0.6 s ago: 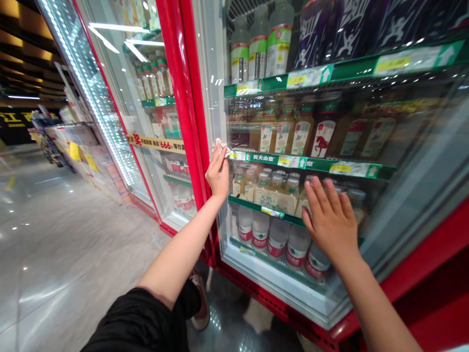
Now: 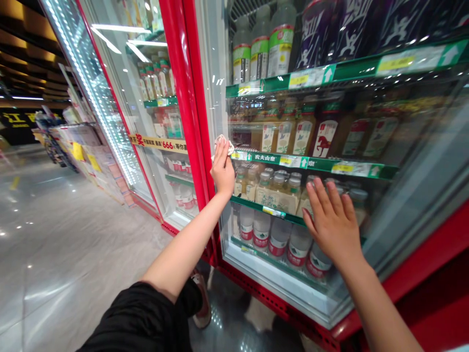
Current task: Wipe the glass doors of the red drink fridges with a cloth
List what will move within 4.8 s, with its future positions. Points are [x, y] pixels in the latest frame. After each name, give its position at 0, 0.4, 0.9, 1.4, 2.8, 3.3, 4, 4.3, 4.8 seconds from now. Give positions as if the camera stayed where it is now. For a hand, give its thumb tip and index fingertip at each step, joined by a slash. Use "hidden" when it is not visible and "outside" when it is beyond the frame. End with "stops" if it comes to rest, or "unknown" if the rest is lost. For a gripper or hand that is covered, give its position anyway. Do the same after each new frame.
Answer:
white wiping cloth: [223, 148] [224, 149] [230, 151] [236, 148] [254, 155] [262, 156] [264, 158] [275, 146] [274, 147]
left hand: [225, 158]/[229, 141] [227, 160]/[232, 141] [233, 163]/[237, 143] [236, 161]/[245, 142] [250, 168]/[267, 156] [258, 170]/[277, 157] [260, 171]/[275, 154] [270, 165]/[290, 147] [269, 166]/[287, 146]
right hand: [302, 209]/[309, 184] [302, 211]/[309, 185] [308, 214]/[317, 189] [308, 210]/[321, 185] stops

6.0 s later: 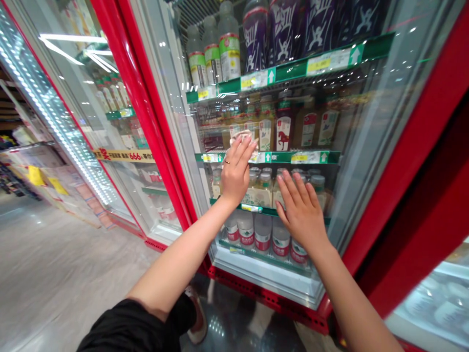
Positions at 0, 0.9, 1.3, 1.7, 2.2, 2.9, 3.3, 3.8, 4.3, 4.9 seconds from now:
white wiping cloth: [243, 144] [246, 161] [255, 162] [255, 146] [252, 146] [263, 142] [266, 157] [265, 161] [270, 162] [278, 156]
left hand: [242, 163]/[255, 142] [244, 174]/[261, 158] [253, 176]/[274, 161] [251, 164]/[267, 142] [248, 165]/[264, 143] [259, 161]/[279, 139] [262, 171]/[286, 155] [261, 176]/[287, 161] [265, 177]/[290, 163] [272, 172]/[297, 155]
right hand: [277, 201]/[279, 178] [295, 204]/[303, 179] [294, 204]/[302, 179] [294, 205]/[303, 180] [294, 204]/[302, 180] [295, 204]/[303, 180] [295, 204]/[302, 179] [297, 204]/[303, 180] [296, 204]/[303, 180] [303, 204]/[311, 181]

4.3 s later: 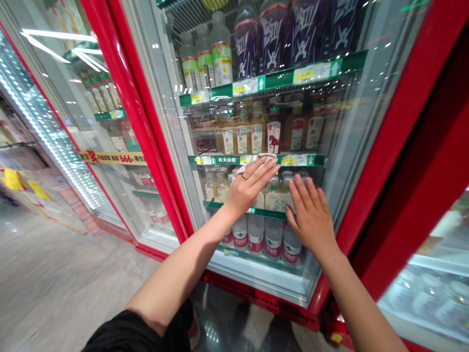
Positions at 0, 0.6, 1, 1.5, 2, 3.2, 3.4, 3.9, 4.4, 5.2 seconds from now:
white wiping cloth: [261, 164] [268, 159] [267, 143] [266, 154] [266, 161] [273, 161] [289, 148] [280, 152] [284, 164] [297, 148]
left hand: [256, 179]/[279, 165] [263, 174]/[285, 158] [261, 164]/[283, 142] [261, 172]/[284, 155] [263, 177]/[286, 161] [268, 178]/[295, 159] [282, 170]/[310, 147] [275, 174]/[303, 150] [279, 181]/[306, 163] [290, 169]/[320, 146]
right hand: [285, 205]/[291, 182] [292, 205]/[299, 182] [294, 204]/[302, 181] [296, 203]/[305, 180] [298, 204]/[306, 180] unknown

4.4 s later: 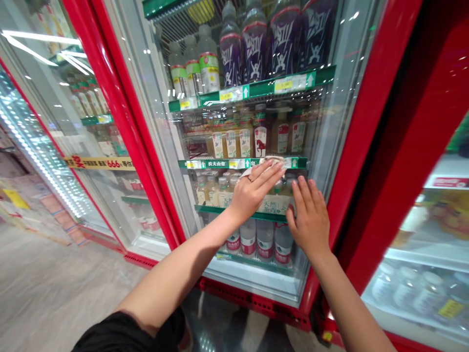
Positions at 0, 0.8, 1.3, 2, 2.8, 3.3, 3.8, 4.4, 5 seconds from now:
white wiping cloth: [268, 167] [279, 153] [274, 166] [280, 159] [293, 153] [290, 153] [286, 158] [292, 162] [294, 156]
left hand: [264, 184]/[287, 166] [273, 172]/[299, 151] [269, 181]/[296, 166] [274, 176]/[303, 161] [285, 173]/[315, 155] [281, 174]/[312, 152] [278, 176]/[310, 159] [286, 179]/[309, 167] [288, 175]/[314, 159]
right hand: [289, 204]/[295, 182] [290, 204]/[295, 183] [292, 203]/[299, 182] [295, 203]/[303, 182] [298, 203]/[309, 181] [303, 205]/[313, 182] [308, 207]/[320, 185] [309, 210]/[317, 189] [310, 210]/[317, 189]

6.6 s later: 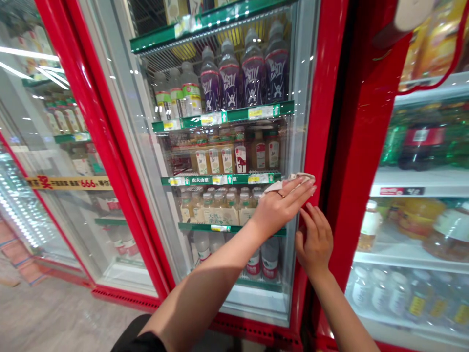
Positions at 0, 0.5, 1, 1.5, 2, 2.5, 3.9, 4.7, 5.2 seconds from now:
white wiping cloth: [296, 184] [304, 176] [300, 182] [304, 190] [303, 192] [298, 192] [296, 200] [270, 192] [260, 198]
left hand: [295, 200]/[313, 188] [305, 193]/[325, 181] [300, 198]/[320, 189] [308, 205]/[323, 197] [303, 207]/[321, 199] [302, 206]/[317, 197] [296, 214]/[315, 208] [270, 206]/[293, 196] [259, 211]/[280, 202]
right hand: [300, 227]/[304, 210] [302, 229]/[305, 214] [309, 229]/[308, 210] [312, 234]/[308, 214] [313, 235]/[310, 216] [307, 235]/[309, 216] [299, 235]/[307, 218] [290, 236]/[292, 216] [287, 235]/[288, 216]

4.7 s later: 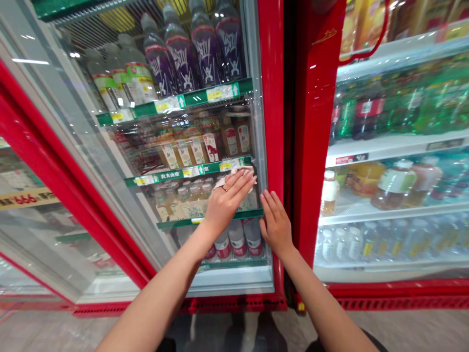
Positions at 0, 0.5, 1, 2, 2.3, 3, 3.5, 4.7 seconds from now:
white wiping cloth: [239, 177] [231, 184] [229, 186] [228, 199] [217, 205] [235, 185] [220, 188] [210, 183]
left hand: [241, 191]/[259, 178] [232, 198]/[249, 186] [229, 197]/[248, 185] [227, 193]/[229, 182] [219, 197]/[220, 195] [197, 212]/[189, 194] [186, 211]/[173, 192] [189, 217]/[177, 200]
right hand: [264, 215]/[262, 197] [262, 216]/[258, 198] [253, 214]/[250, 197] [228, 214]/[242, 183] [216, 204]/[225, 187] [233, 197]/[221, 188] [223, 195]/[209, 188] [214, 196]/[197, 189]

